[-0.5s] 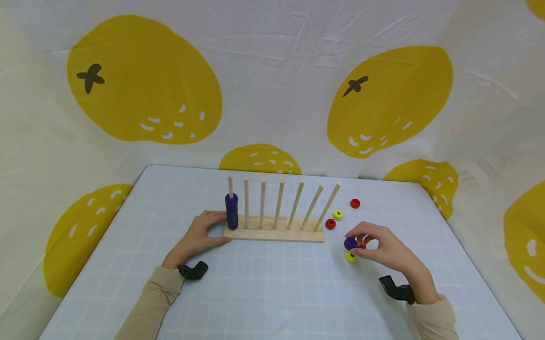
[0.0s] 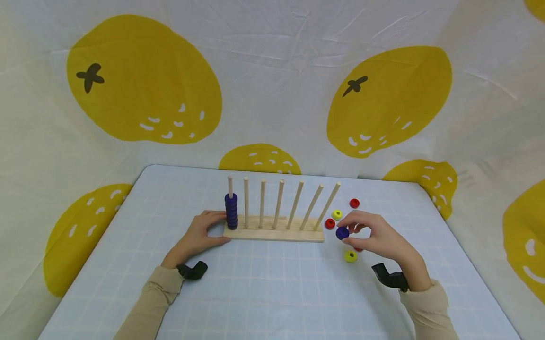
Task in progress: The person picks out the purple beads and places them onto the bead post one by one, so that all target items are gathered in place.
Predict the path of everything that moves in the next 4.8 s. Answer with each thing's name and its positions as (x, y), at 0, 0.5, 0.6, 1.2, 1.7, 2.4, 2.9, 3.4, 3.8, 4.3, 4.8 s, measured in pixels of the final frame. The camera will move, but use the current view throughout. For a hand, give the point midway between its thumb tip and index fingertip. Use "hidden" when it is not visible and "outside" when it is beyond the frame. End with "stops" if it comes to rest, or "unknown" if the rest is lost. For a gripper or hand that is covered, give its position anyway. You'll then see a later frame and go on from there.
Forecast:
purple bead: (342, 232) (337, 225) (336, 223) (323, 212) (312, 203) (295, 188) (279, 173) (257, 166) (241, 166) (231, 174) (230, 175)
right hand: (342, 237) (336, 229) (335, 227) (324, 216) (312, 208) (295, 193) (277, 178) (253, 169) (236, 167) (227, 176) (227, 177)

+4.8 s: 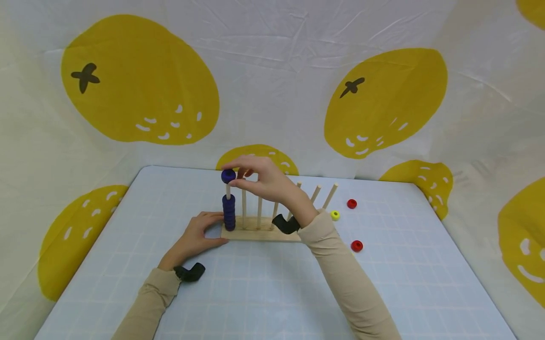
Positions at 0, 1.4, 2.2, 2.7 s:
purple bead: (228, 176) (228, 193) stops
right hand: (225, 178) (225, 179) (253, 169) unknown

